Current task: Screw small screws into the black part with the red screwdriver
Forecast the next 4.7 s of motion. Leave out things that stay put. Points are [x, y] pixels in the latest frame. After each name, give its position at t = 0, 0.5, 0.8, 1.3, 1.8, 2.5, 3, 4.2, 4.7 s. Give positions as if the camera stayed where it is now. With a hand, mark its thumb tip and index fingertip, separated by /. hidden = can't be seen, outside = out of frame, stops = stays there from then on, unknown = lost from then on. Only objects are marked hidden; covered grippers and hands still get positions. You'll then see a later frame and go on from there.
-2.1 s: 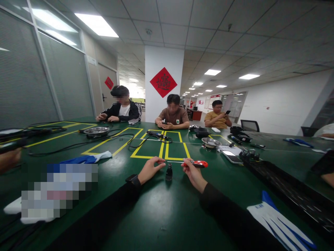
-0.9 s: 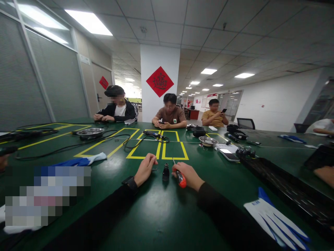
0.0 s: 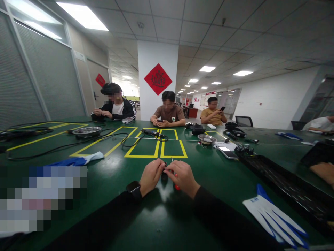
red and black screwdriver: [176, 181] [176, 181] [176, 181] [176, 181] [176, 181] [176, 181] [178, 180] [187, 161] [186, 155]
left hand: [164, 165]/[164, 171] [163, 164]/[164, 168] [164, 169]/[165, 158] [168, 177]/[172, 168] [168, 178]/[170, 169] [168, 178]/[171, 167] [169, 172]/[172, 166] [170, 176]/[169, 170] [169, 174]/[170, 170]
right hand: [167, 172]/[167, 172] [169, 169]/[167, 169] [172, 167]/[172, 167] [169, 173]/[169, 172] [168, 173]/[170, 175] [172, 169]/[171, 169] [176, 174]/[172, 175] [179, 165]/[177, 161] [178, 161]/[179, 157]

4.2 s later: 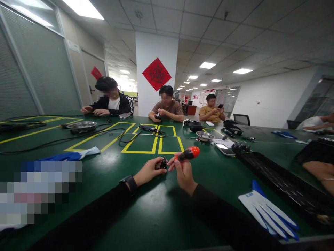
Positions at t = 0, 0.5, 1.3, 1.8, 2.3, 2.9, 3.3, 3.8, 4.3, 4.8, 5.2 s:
red and black screwdriver: [185, 155] [184, 150] [182, 146] [183, 149] [181, 148] [181, 146] [186, 151] [186, 154] [186, 154] [188, 154] [185, 152]
right hand: [176, 160]/[175, 156] [175, 156]/[177, 152] [176, 153]/[176, 147] [176, 151]/[177, 146] [175, 153]/[175, 146] [176, 154]/[178, 143] [179, 156]/[179, 150] [178, 159]/[178, 153] [178, 160]/[178, 154] [178, 159]/[178, 153] [176, 160]/[178, 151]

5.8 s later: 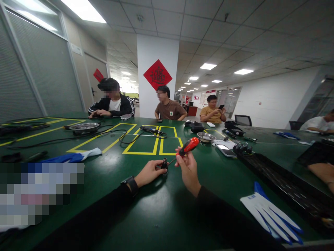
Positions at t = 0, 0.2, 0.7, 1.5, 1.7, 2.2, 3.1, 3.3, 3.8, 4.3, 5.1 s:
right hand: [179, 156]/[180, 149] [177, 157]/[181, 152] [176, 157]/[177, 153] [177, 158]/[176, 152] [177, 159]/[176, 154] [177, 161]/[176, 156] [178, 159]/[177, 151] [178, 159]/[178, 151] [178, 156]/[178, 151] [177, 155]/[176, 148] [176, 159]/[174, 153]

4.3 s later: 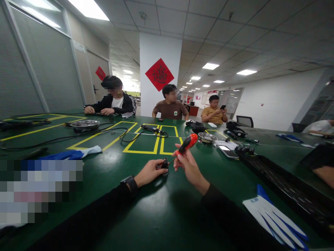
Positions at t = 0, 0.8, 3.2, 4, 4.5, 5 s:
red and black screwdriver: [184, 147] [184, 152] [189, 153] stops
small black plastic part: [164, 165] [165, 165] [116, 151] hidden hidden hidden
left hand: [168, 171]/[170, 169] [169, 172]/[170, 168] [114, 147]/[112, 147] [122, 143]/[121, 145] [123, 141]/[123, 145] unknown
right hand: [179, 155]/[178, 148] [178, 159]/[176, 154] [184, 156]/[183, 154] stops

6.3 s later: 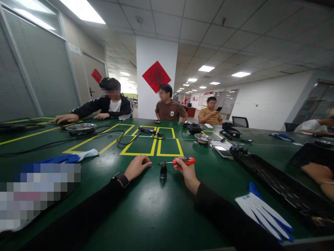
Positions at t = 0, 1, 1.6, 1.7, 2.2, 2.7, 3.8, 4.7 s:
red and black screwdriver: [181, 161] [178, 162] [174, 171] [173, 173] [171, 176] [171, 176] [171, 176] [177, 173]
left hand: [151, 163]/[149, 164] [153, 164]/[152, 164] [147, 156]/[148, 159] [146, 155]/[148, 157] [158, 164]/[161, 166] [161, 171]/[161, 175] [165, 176]/[164, 170] [165, 172]/[166, 166]
right hand: [178, 159]/[177, 159] [176, 160]/[175, 159] [174, 172]/[170, 170] [174, 173]/[169, 172] [173, 165]/[170, 164] [168, 172]/[166, 172] [168, 172]/[168, 172] [177, 164]/[171, 163]

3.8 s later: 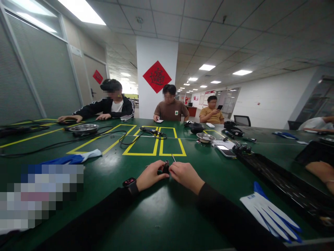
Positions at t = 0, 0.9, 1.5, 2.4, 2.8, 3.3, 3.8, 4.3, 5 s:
red and black screwdriver: [174, 160] [180, 172] [175, 178] [192, 163] [190, 163] [190, 163] [187, 152] [185, 157] [189, 157]
right hand: [171, 172]/[171, 172] [180, 164]/[175, 163] [178, 171]/[173, 170] [183, 166]/[182, 164] [181, 167]/[180, 166] [180, 163]/[182, 164] [179, 159]/[178, 153] [176, 163]/[179, 159] [179, 160]/[179, 156]

